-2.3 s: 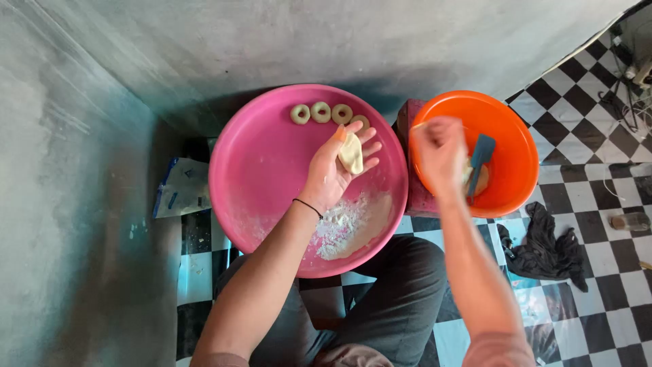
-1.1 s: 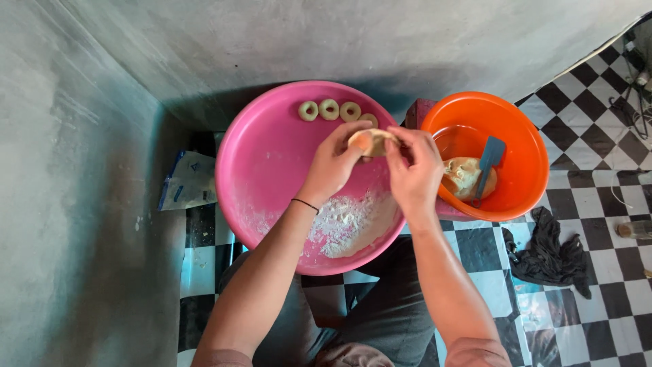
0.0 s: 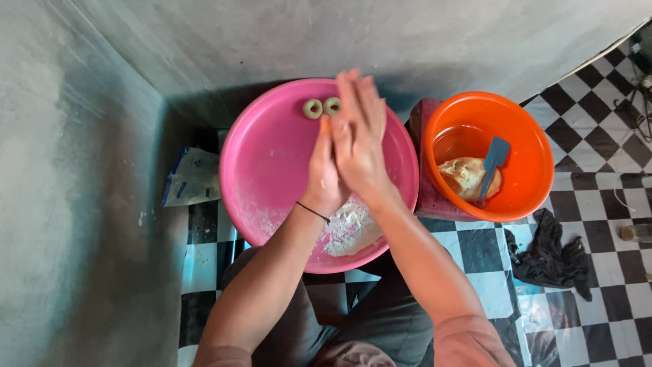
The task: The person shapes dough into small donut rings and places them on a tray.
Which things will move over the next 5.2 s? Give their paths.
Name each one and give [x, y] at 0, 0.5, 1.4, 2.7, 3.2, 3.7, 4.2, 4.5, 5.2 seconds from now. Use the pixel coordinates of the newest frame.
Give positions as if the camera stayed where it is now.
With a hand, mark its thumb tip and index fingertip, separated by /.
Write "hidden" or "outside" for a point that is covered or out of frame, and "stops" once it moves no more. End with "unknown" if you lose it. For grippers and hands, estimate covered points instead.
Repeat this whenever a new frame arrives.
hand-sized piece of pale dough: [344, 150] [336, 144] hidden [384, 163] [386, 152] [397, 163] [388, 173] [395, 155] [396, 172]
left hand: [328, 125]/[350, 108] [329, 119]/[325, 94] [349, 131]/[373, 123] [366, 166]/[372, 153] [384, 176]/[388, 154] [385, 155]/[379, 133] [372, 161]/[374, 152] [384, 172]/[384, 156] [392, 170]/[390, 162]
right hand: [338, 119]/[343, 78] [350, 115]/[350, 74] [367, 104]/[381, 72] [404, 164]/[405, 152] [387, 164]/[397, 148] [407, 167]/[412, 148] [406, 185]/[406, 170] [401, 172]/[410, 165] [408, 177]/[408, 166]

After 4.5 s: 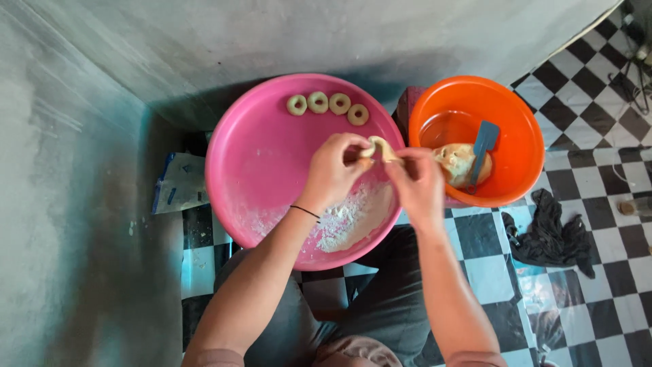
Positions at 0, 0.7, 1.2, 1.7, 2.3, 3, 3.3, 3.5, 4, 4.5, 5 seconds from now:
hand-sized piece of pale dough: [380, 147] [381, 164] [366, 160] hidden hidden [346, 185] [357, 180] [369, 165] [350, 159] [368, 152] [373, 157]
left hand: [370, 165]/[369, 148] [376, 163]/[374, 155] [359, 127]/[380, 147] [339, 125]/[369, 112] [317, 121]/[371, 136] [346, 143]/[379, 132] [362, 152]/[389, 133] [335, 132]/[393, 174] [349, 134]/[358, 114] [376, 156]/[373, 142] [367, 154]/[365, 144]
right hand: [387, 164]/[396, 155] [394, 167]/[393, 157] [374, 162]/[374, 159] [327, 153]/[333, 111] [327, 141]/[355, 88] [330, 198]/[354, 144] [343, 185]/[364, 139] [361, 166]/[393, 112] [354, 175]/[371, 136] [362, 172]/[369, 138] [386, 159]/[384, 141]

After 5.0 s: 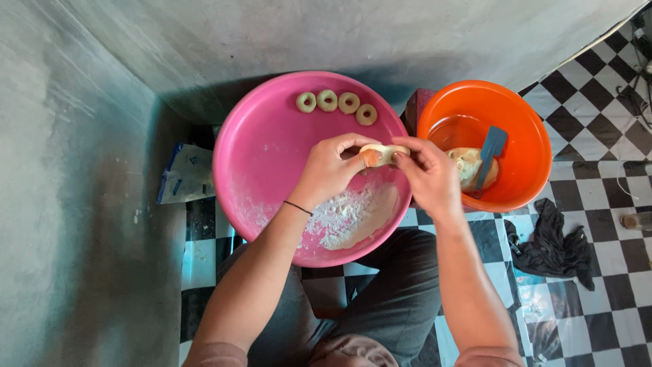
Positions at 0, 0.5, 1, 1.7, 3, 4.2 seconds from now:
hand-sized piece of pale dough: [382, 154] [390, 143] [376, 157] [378, 150] [369, 155] [367, 153]
left hand: [377, 151]/[374, 141] [387, 174]/[388, 147] [381, 158]/[381, 146] [357, 151]/[357, 139] [372, 155]/[369, 146] [368, 137]/[370, 151]
right hand: [395, 157]/[393, 139] [381, 161]/[396, 138] [375, 173]/[381, 148] [403, 153]/[406, 142] [375, 169]/[376, 145] [376, 160]/[381, 147]

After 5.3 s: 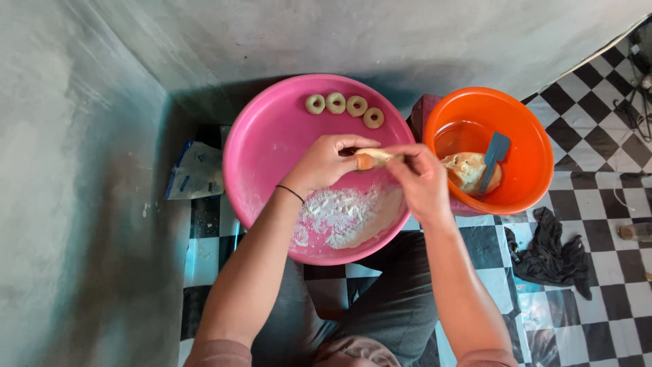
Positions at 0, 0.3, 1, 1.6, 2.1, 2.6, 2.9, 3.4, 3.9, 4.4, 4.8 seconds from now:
hand-sized piece of pale dough: [374, 157] [357, 164] [341, 158] [302, 132] [305, 128] [315, 121] [313, 130] [318, 133] [319, 134] [315, 119] [327, 129]
left hand: [379, 160]/[379, 148] [349, 160]/[350, 145] [315, 151]/[317, 133] [299, 127]/[307, 131] [317, 139]/[309, 123] [324, 124]/[325, 115] [306, 122]/[313, 126] [325, 135]/[321, 129] [306, 136]/[304, 127] [317, 123]/[316, 128] [327, 127]/[336, 125]
right hand: [386, 161]/[388, 151] [383, 160]/[386, 147] [371, 151]/[373, 139] [297, 163]/[293, 156] [323, 135]/[315, 119] [333, 135]/[329, 117] [328, 138]/[329, 126] [332, 142]/[331, 127] [345, 138]/[340, 127] [324, 148]/[316, 137] [334, 138]/[331, 120]

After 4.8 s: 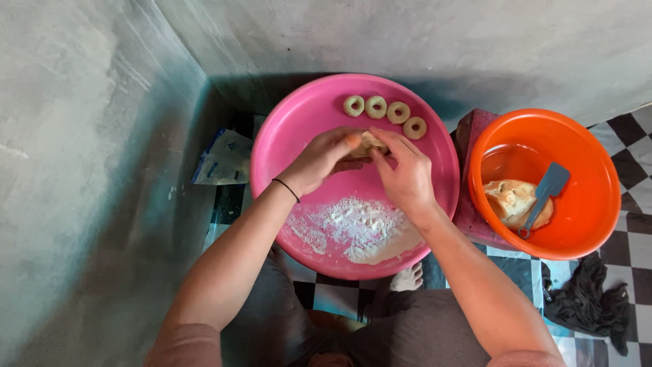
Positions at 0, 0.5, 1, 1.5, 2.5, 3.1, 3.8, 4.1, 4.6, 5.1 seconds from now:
hand-sized piece of pale dough: [367, 145] [348, 149] [350, 154] [353, 159] stops
left hand: [364, 139]/[373, 136] [351, 100]/[361, 103] [313, 106]/[367, 97] [337, 118]/[389, 111] [338, 125]/[341, 124] [351, 152]/[357, 146] [372, 158]/[375, 155] [369, 156]/[370, 152] [341, 150]/[346, 145] [338, 156]/[342, 149]
right hand: [369, 150]/[369, 131] [371, 146]/[384, 108] [340, 150]/[339, 112] [344, 158]/[347, 120] [353, 170]/[353, 148] [500, 139]/[501, 126] [509, 169]/[512, 161] [514, 151]/[518, 136] [358, 159]/[361, 153] [353, 165]/[349, 157]

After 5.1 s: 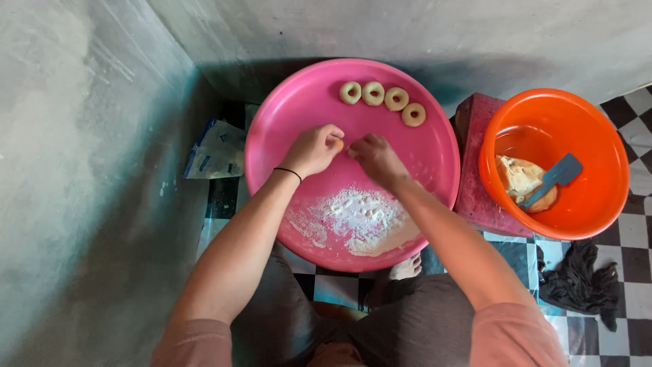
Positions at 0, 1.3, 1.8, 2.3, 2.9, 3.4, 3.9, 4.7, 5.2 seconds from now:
hand-sized piece of pale dough: [351, 152] [371, 133] [369, 128] hidden hidden [369, 152] hidden hidden [356, 119]
left hand: [338, 146]/[341, 139] [368, 128]/[372, 124] [379, 123]/[382, 128] [335, 84]/[343, 116] [318, 101]/[366, 81] [362, 123]/[388, 107] [354, 104]/[364, 143] [323, 111]/[362, 97] [372, 115]/[373, 102]
right hand: [353, 155]/[348, 146] [379, 146]/[382, 126] [382, 141]/[385, 120] [378, 139]/[371, 123] [310, 194]/[324, 131] [377, 105]/[405, 66] [401, 121]/[402, 90] [332, 165]/[343, 104] [381, 130]/[381, 105]

